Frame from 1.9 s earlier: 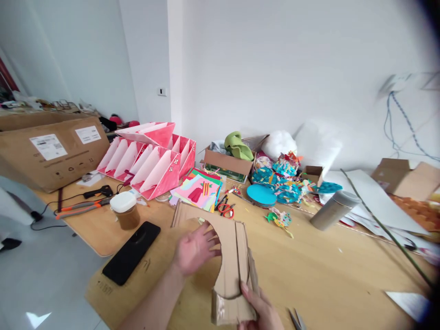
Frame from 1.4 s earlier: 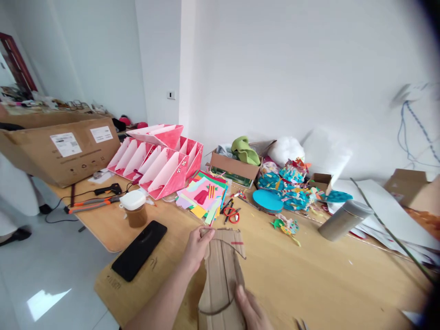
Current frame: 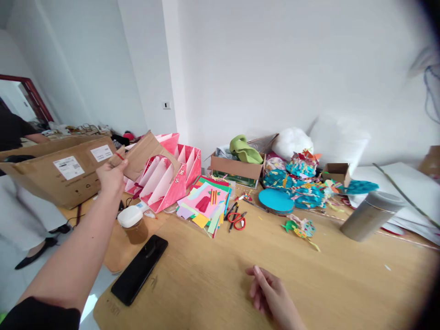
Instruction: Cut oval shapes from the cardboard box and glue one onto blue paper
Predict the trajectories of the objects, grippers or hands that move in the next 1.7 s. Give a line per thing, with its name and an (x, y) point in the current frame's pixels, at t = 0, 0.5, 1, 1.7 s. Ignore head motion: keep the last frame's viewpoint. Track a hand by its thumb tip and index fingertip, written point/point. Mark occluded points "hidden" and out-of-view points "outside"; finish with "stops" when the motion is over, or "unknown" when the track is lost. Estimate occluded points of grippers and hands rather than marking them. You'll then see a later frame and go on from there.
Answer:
brown cardboard cutout piece: (143, 156) (160, 167) (129, 148) (215, 254)
left hand: (124, 155)/(123, 155) (151, 180)/(148, 171) (126, 169)/(120, 162) (204, 264)/(204, 240)
right hand: (255, 266)/(247, 277) (253, 265)/(244, 276) (250, 259)/(242, 264) (231, 230)/(244, 205)

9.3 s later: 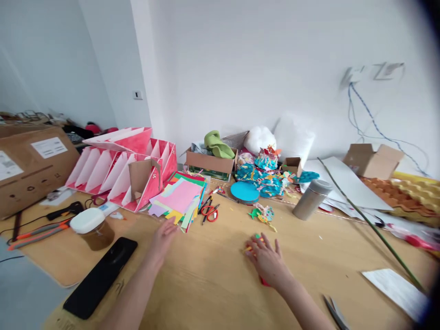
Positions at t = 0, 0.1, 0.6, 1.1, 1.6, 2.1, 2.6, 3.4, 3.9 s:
red-handled scissors: (210, 213) (210, 213) (207, 212) (228, 218) (235, 218) stops
black pencil: (205, 217) (205, 217) (205, 217) (205, 217) (211, 208) (225, 208) (225, 214) stops
black craft knife: (204, 205) (204, 205) (204, 205) (204, 205) (208, 205) (223, 205) (222, 212) stops
thin wooden stick: hidden hidden hidden hidden hidden (205, 228) (215, 218) (211, 227) (206, 209)
left hand: (178, 228)/(175, 220) (164, 224)/(161, 218) (166, 209)/(168, 211) stops
right hand: (246, 251)/(244, 246) (244, 249)/(244, 244) (204, 217)/(206, 210) (225, 223)/(226, 220) (200, 207)/(202, 201) (209, 221)/(209, 211) (204, 236)/(206, 237) (206, 212)/(205, 209) (201, 229)/(203, 218)

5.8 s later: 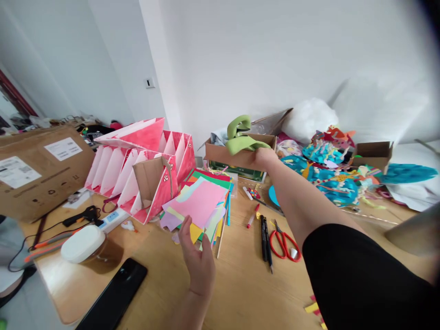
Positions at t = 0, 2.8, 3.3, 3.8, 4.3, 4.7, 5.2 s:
open cardboard box with green print: (239, 158) outside stops
green knitted panda bag: (242, 137) hidden outside (391, 261) stops
light blue cloth: (220, 138) (220, 138) (205, 276) (204, 286) (196, 286) (201, 296) outside
left hand: (202, 232)/(191, 218) outside/(38, 289) outside unknown

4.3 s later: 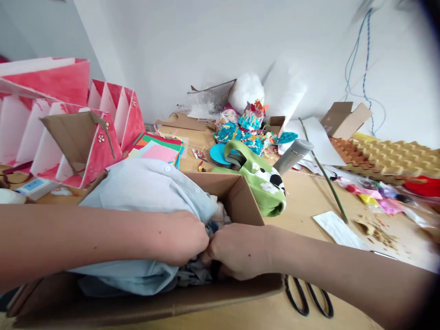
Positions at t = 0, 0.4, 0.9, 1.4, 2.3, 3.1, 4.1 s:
light blue cloth: (144, 215) (147, 218) (142, 240) stops
small white bottle with dark label: hidden (236, 249) (231, 224) (287, 219) (283, 220) stops
white glue bottle with yellow label: hidden hidden hidden (231, 233) (230, 224) (219, 215) (219, 194)
left hand: (190, 249)/(187, 253) (187, 260)/(187, 261) (228, 203)/(221, 214) (220, 227)/(224, 229) (227, 218)/(226, 214) (231, 194)/(207, 199) (218, 180)/(210, 183)
right hand: (228, 278)/(217, 272) (243, 238)/(239, 244) (224, 240)/(225, 230) (282, 216)/(283, 215) (278, 220)/(279, 221) (299, 218)/(300, 212) (213, 279)/(209, 276)

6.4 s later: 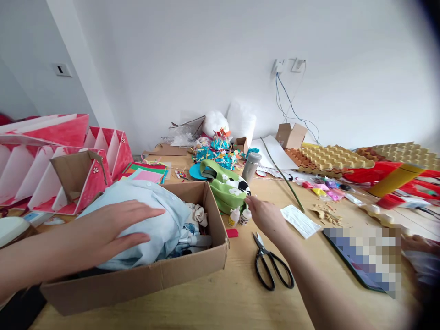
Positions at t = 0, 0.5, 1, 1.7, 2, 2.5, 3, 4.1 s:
open cardboard box with green print: (148, 257) (148, 249) (159, 174) (162, 133) (172, 149) (167, 149) stops
light blue cloth: (154, 159) (161, 136) stops
clear glue bottle with yellow label: (235, 215) (234, 216) (234, 216) (234, 216) (234, 216) (234, 216) (234, 216) (196, 263)
right hand: (247, 201)/(247, 204) (220, 258)/(217, 251) (219, 175)/(234, 174) (185, 137)/(186, 135) (190, 151)/(192, 147) (206, 149)/(206, 150) (246, 246)/(244, 246) (271, 278)/(271, 280)

